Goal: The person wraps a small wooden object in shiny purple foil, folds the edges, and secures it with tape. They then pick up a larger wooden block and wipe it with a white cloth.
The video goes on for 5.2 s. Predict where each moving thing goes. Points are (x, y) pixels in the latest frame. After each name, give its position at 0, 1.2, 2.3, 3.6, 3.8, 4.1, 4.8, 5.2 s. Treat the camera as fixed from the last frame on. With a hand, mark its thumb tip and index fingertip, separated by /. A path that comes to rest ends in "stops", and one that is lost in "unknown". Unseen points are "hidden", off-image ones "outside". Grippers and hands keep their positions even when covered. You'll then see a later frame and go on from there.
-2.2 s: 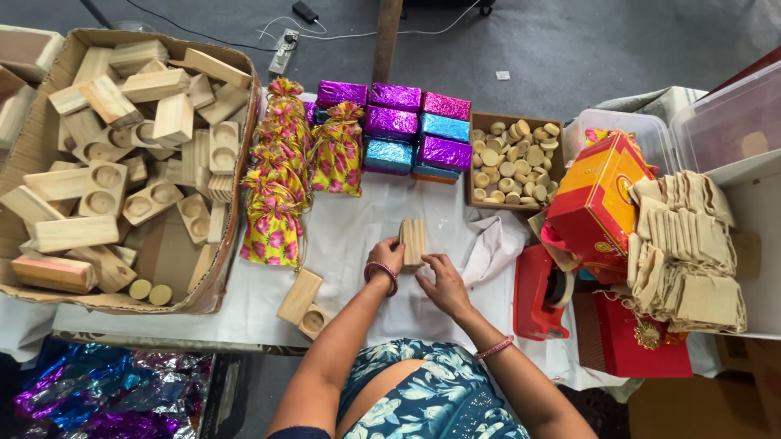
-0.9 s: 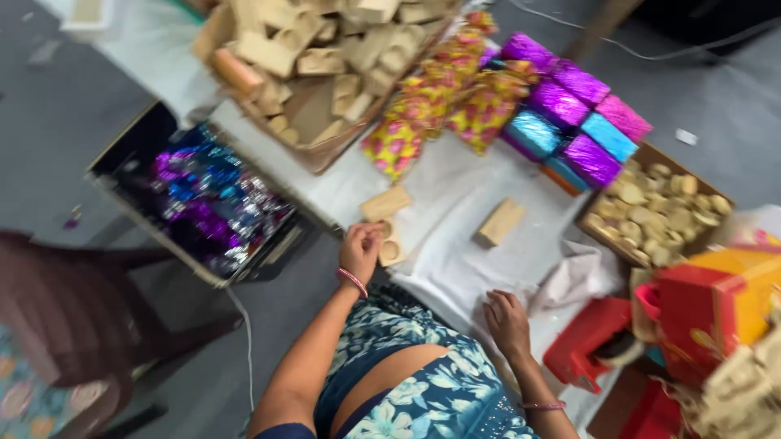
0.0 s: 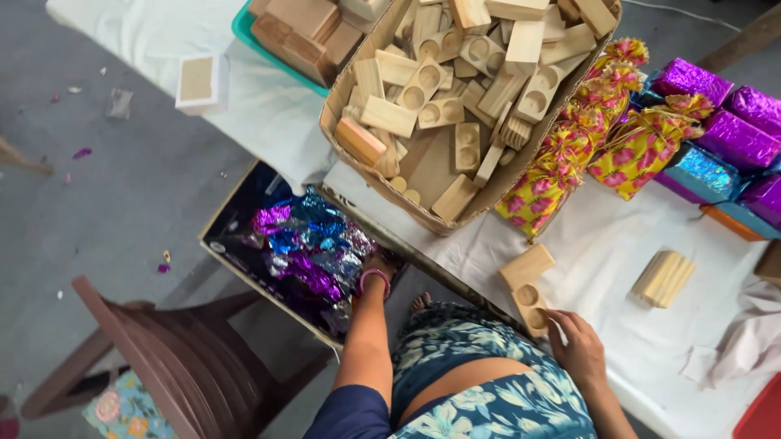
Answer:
small ridged wooden block: (663, 278) (663, 278) (663, 278) (655, 313) (621, 323) (614, 307) (611, 285) (626, 293)
shiny purple foil sheet: hidden (417, 291) (592, 319) (602, 255) (595, 259) (582, 260) (617, 263) (638, 268)
left hand: (394, 262)/(380, 244) (407, 305)/(385, 276) (577, 281)/(595, 277) (601, 277)/(589, 258) (610, 271)/(597, 258) (586, 263)/(573, 246) (567, 269)/(581, 248) (601, 291)/(636, 270)
right hand: (549, 324)/(547, 312) (417, 281)/(405, 273) (643, 342)/(630, 331) (673, 347)/(687, 290) (635, 351)/(624, 303) (630, 333)/(618, 289) (619, 309)/(627, 277) (619, 309)/(645, 277)

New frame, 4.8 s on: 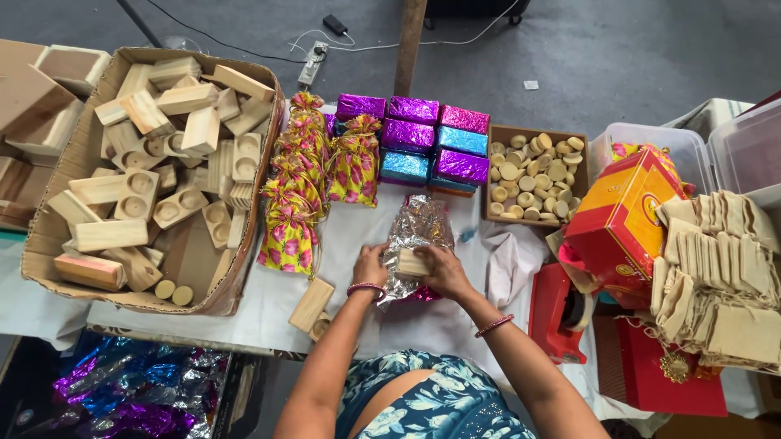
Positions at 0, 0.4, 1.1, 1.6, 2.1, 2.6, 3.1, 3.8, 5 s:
shiny purple foil sheet: (417, 241) (420, 240) (422, 241) (425, 247) (421, 236) (423, 238) (422, 240) (420, 256) (424, 256)
left hand: (384, 264)/(388, 243) (405, 271)/(418, 242) (412, 300)/(412, 259) (408, 240)/(398, 238) (406, 241)/(391, 226) (419, 273)/(417, 249) (405, 275)/(416, 249) (408, 278)/(412, 250) (408, 247)/(402, 241)
right hand: (424, 278)/(418, 251) (421, 279)/(429, 245) (444, 268)/(447, 263) (450, 245)/(451, 240) (425, 268)/(419, 244) (426, 278)/(419, 248) (428, 283)/(426, 249) (430, 279)/(433, 248) (427, 259)/(443, 249)

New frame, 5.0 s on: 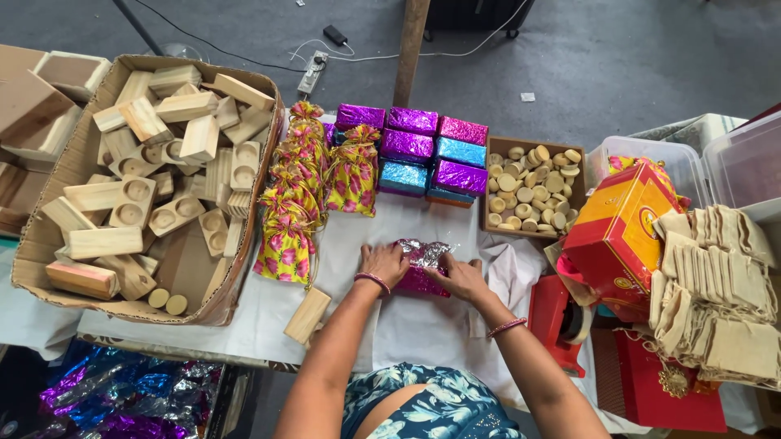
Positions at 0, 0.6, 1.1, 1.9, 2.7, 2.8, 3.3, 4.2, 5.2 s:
small blue and silver foil scrap: hidden hidden hidden hidden (470, 298) (470, 273) stops
left hand: (407, 259)/(401, 252) (397, 257)/(401, 255) (415, 279)/(421, 264) (419, 277)/(420, 269) (415, 274)/(417, 268) (412, 273)/(414, 265) (417, 282)/(418, 262) (413, 282)/(414, 262) (416, 277)/(422, 260)
right hand: (426, 272)/(441, 262) (432, 272)/(438, 262) (433, 273)/(428, 267) (433, 266)/(436, 267) (471, 297)/(468, 285) (491, 317)/(493, 305) (572, 354)/(571, 355) (513, 387)/(514, 390) (426, 290)/(446, 283)

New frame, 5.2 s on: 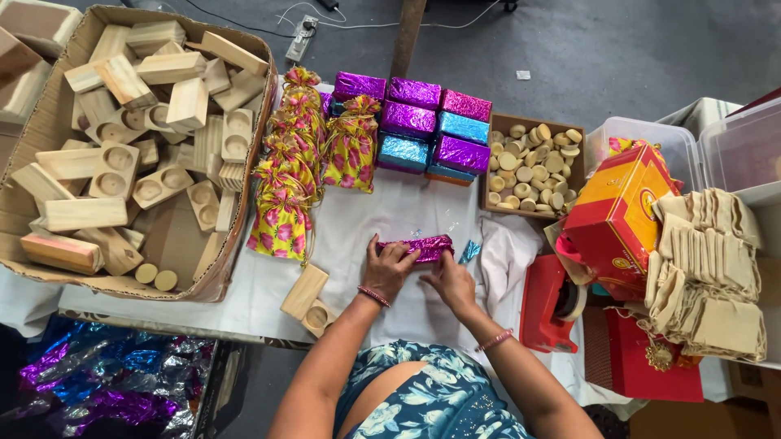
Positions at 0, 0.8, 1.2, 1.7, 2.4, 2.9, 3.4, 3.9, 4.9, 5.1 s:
shiny purple foil sheet: (419, 250) (407, 251) (420, 251) (432, 248) (423, 273) (424, 264) (420, 268) stops
small blue and silver foil scrap: (470, 251) (470, 251) (470, 251) (470, 251) (501, 261) hidden hidden hidden hidden hidden
left hand: (411, 262)/(419, 245) (410, 266)/(411, 230) (410, 263)/(419, 245) (417, 274)/(415, 229) (422, 283)/(421, 261) (411, 273)/(414, 249) (404, 267)/(414, 248) (417, 268)/(417, 258) stops
right hand: (421, 274)/(441, 267) (412, 244)/(430, 243) (421, 286)/(437, 276) (428, 268)/(426, 264) (508, 255)/(501, 241) (440, 274)/(439, 256) (440, 272)/(434, 259) (430, 270)/(431, 262) (446, 263)/(439, 252) (433, 266)/(431, 258)

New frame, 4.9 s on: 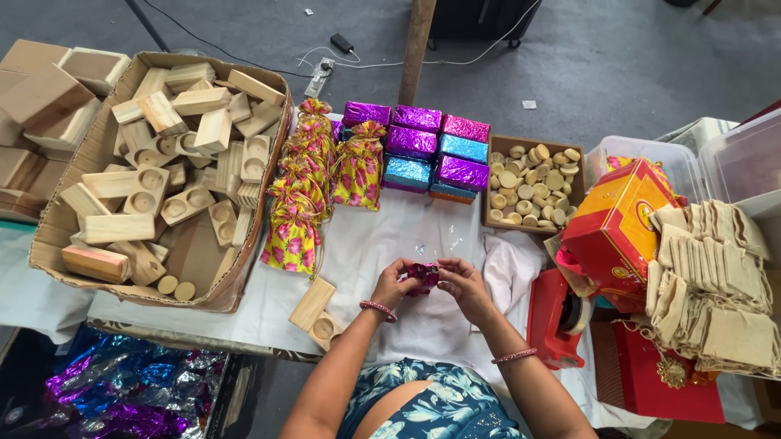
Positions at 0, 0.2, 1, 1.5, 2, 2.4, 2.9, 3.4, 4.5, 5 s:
left hand: (421, 279)/(420, 268) (417, 278)/(418, 270) (420, 281)/(428, 266) (427, 277)/(435, 262) (420, 257)/(420, 256) (411, 276)/(400, 246) (418, 292)/(402, 248) (418, 284)/(408, 249) (422, 274)/(410, 267) (415, 272)/(415, 271)
right hand: (446, 271)/(440, 260) (435, 274)/(433, 267) (448, 265)/(450, 261) (443, 264)/(439, 263) (471, 272)/(469, 274) (486, 276)/(490, 264) (481, 271)/(493, 253) (425, 284)/(431, 254) (428, 271)/(427, 258) (429, 272)/(428, 258)

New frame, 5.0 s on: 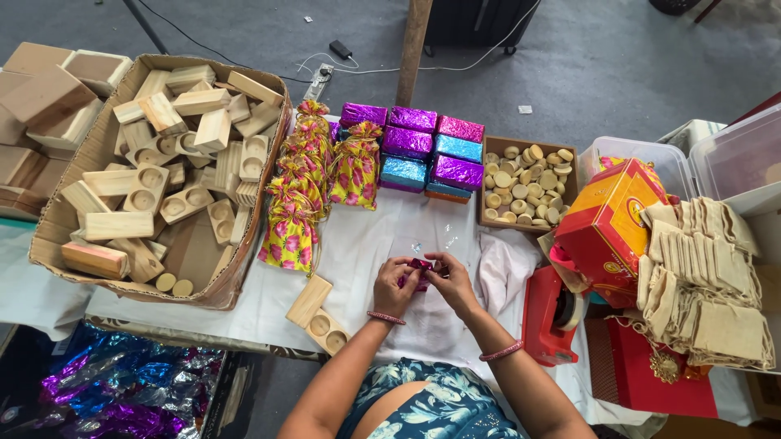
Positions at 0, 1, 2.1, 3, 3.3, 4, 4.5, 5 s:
left hand: (413, 270)/(413, 269) (418, 268)/(416, 268) (419, 281)/(422, 270) (426, 271)/(425, 265) (424, 269)/(422, 262) (430, 280)/(427, 273) (428, 278)/(421, 260) (434, 283)/(430, 266)
right hand: (427, 271)/(426, 257) (436, 268)/(432, 255) (429, 283)/(427, 275) (577, 347)/(569, 347) (572, 366)/(566, 367) (466, 312)/(461, 310) (427, 266)/(440, 256) (459, 275)/(455, 279)

